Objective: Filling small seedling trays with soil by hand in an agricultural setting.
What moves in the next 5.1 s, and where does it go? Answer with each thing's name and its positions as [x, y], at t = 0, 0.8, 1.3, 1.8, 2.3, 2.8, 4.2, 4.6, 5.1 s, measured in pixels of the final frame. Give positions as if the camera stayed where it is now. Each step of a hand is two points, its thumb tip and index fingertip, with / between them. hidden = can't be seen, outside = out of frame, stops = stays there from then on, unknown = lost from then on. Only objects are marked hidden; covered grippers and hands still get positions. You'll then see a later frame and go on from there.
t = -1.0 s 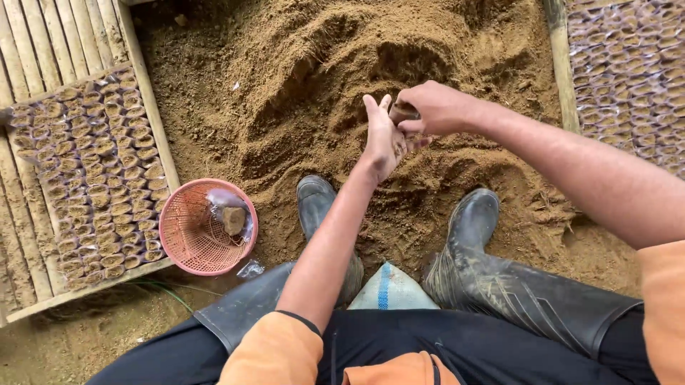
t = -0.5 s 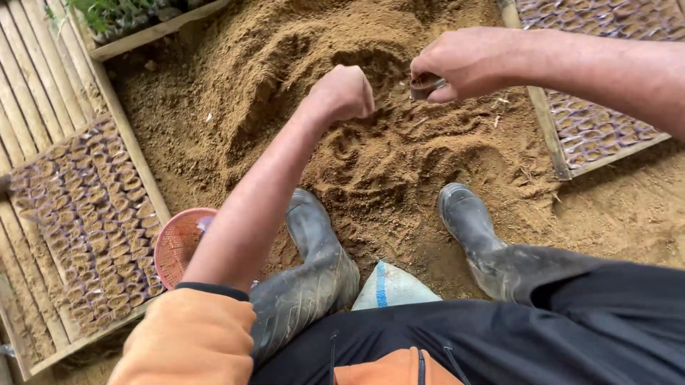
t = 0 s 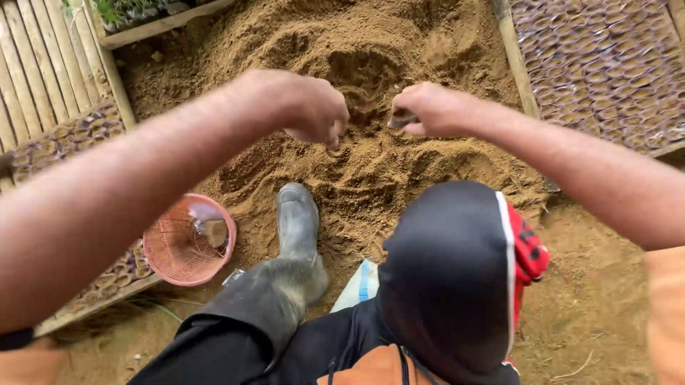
small soil-filled plastic seedling bag: [401, 119] [501, 176] [513, 123] [443, 97] [418, 103] [419, 96] [404, 97] [399, 99] [395, 99]
left hand: [335, 145]/[336, 142] [380, 96]/[373, 85] [387, 114]/[377, 105] [408, 77]/[415, 88] [395, 98]/[422, 103] [403, 79]/[426, 94] [390, 73]/[411, 90] [385, 85]/[407, 98] [371, 81]/[400, 82]
right hand: [407, 132]/[406, 130] [503, 183]/[495, 171] [520, 127]/[506, 122] [451, 103]/[442, 96] [423, 104]/[411, 74] [411, 115]/[422, 84] [395, 120]/[402, 85] [390, 117]/[399, 91] [400, 107]/[417, 60]

